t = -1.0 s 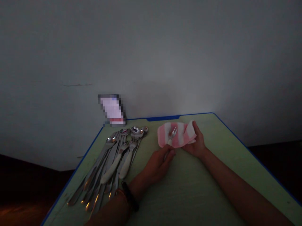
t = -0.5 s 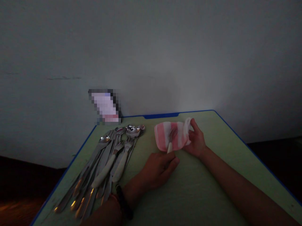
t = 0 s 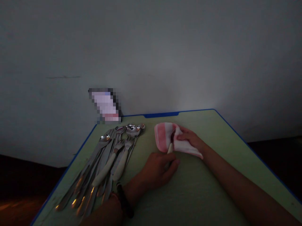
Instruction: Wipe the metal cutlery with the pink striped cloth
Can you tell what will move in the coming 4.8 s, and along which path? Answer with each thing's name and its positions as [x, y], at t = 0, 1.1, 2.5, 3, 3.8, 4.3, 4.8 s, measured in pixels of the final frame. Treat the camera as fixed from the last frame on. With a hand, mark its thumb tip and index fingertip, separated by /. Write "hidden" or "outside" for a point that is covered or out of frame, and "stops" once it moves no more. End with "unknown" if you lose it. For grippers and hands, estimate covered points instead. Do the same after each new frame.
pink and white striped cloth: [176, 138] [172, 155] [176, 147] [175, 148] [174, 150] [176, 150] [174, 152]
white-handled fork: [171, 148] [167, 167] [167, 160] [171, 157] [168, 160] [173, 163] [176, 173]
left hand: [177, 163]/[171, 171] [174, 176]/[172, 184] [168, 169]/[168, 159] [166, 168]/[167, 160] [167, 169]/[169, 158] [168, 180]/[177, 170] [177, 196]/[178, 172]
right hand: [175, 134]/[171, 129] [174, 147]/[172, 147] [186, 136]/[175, 140] unknown

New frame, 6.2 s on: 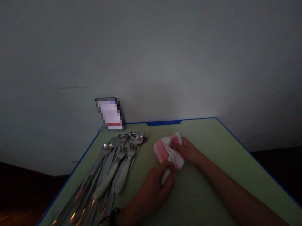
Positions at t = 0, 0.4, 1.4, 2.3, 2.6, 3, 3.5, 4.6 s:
left hand: [172, 175]/[175, 175] [173, 175]/[173, 175] [174, 177]/[173, 183] stops
right hand: [170, 145]/[170, 149] [173, 140]/[174, 150] [171, 144]/[167, 143] stops

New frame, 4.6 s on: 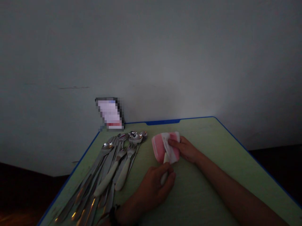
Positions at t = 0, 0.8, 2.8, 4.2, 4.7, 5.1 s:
pink and white striped cloth: [166, 146] [166, 147] [167, 148] [180, 141] [172, 122] [171, 142]
white-handled fork: [167, 161] [167, 161] hidden [163, 131] [155, 124] [160, 131]
left hand: [174, 174]/[173, 180] [174, 175]/[173, 180] [172, 176]/[178, 177] [154, 120]/[157, 136] [141, 116]/[141, 132] [153, 125]/[156, 139]
right hand: [170, 142]/[167, 143] [170, 142]/[167, 143] [174, 141]/[172, 153] [178, 142]/[173, 141] [169, 128]/[166, 130] [159, 140]/[160, 146]

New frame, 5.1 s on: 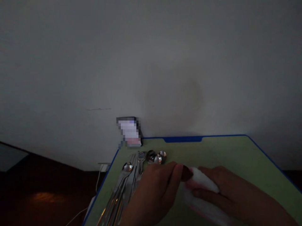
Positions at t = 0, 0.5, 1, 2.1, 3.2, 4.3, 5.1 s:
pink and white striped cloth: [203, 191] [217, 194] [220, 209] [207, 186] [225, 214] [235, 216] [220, 220]
white-handled fork: [188, 173] [182, 170] hidden [191, 183] [189, 191] [192, 181] [189, 188]
left hand: [180, 167]/[183, 182] [169, 171]/[170, 158] [197, 189]/[208, 175] [191, 194]/[192, 189] [175, 198]/[173, 203] [183, 187]/[188, 171] [189, 202]/[189, 211]
right hand: [189, 191]/[188, 190] [210, 185]/[198, 179] [201, 193]/[206, 203] [209, 193]/[203, 188] [214, 205]/[205, 195] [222, 211]/[216, 194] [202, 203]/[204, 204]

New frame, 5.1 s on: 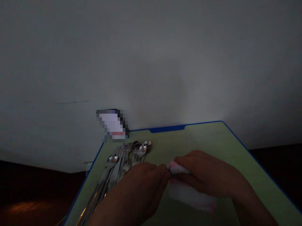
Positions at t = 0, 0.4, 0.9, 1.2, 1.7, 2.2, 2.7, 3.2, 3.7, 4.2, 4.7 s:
pink and white striped cloth: [190, 188] [188, 185] [179, 185] [181, 182] [177, 187] [190, 187] [179, 192] [190, 183] [186, 186] [184, 195] [175, 179]
white-handled fork: [168, 168] [166, 165] hidden hidden hidden [163, 164] [161, 162] [158, 161] [160, 163] [164, 167] [147, 139]
left hand: [166, 178]/[166, 186] [163, 168]/[159, 183] [163, 169]/[158, 184] [165, 173]/[163, 183] [164, 169]/[158, 179] [147, 162]/[145, 172] [165, 170]/[159, 185] [145, 161]/[144, 170] [150, 160]/[142, 175] [156, 163]/[148, 180] [152, 152]/[155, 150]
right hand: [176, 178]/[180, 179] [180, 182]/[181, 176] [169, 178]/[173, 176] [169, 181]/[176, 171] [166, 174]/[170, 176] [183, 177]/[180, 176] [171, 177]/[173, 179] [184, 174]/[176, 168] [178, 177]/[180, 177] [172, 181]/[178, 184] [172, 157]/[164, 156]

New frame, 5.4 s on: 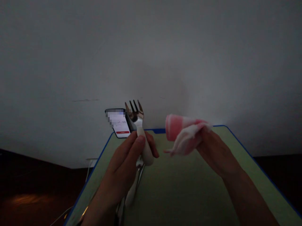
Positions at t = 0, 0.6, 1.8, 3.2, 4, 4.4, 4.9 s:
pink and white striped cloth: [185, 134] hidden [198, 153] hidden [184, 154] [194, 157] [192, 158]
white-handled fork: [141, 132] [171, 143] [162, 160] hidden hidden hidden hidden
left hand: [144, 137]/[153, 146] [169, 152]/[170, 158] [158, 172]/[158, 174] [164, 175]/[168, 169] [180, 200]/[180, 192] [177, 206]/[182, 185] [188, 208]/[187, 196]

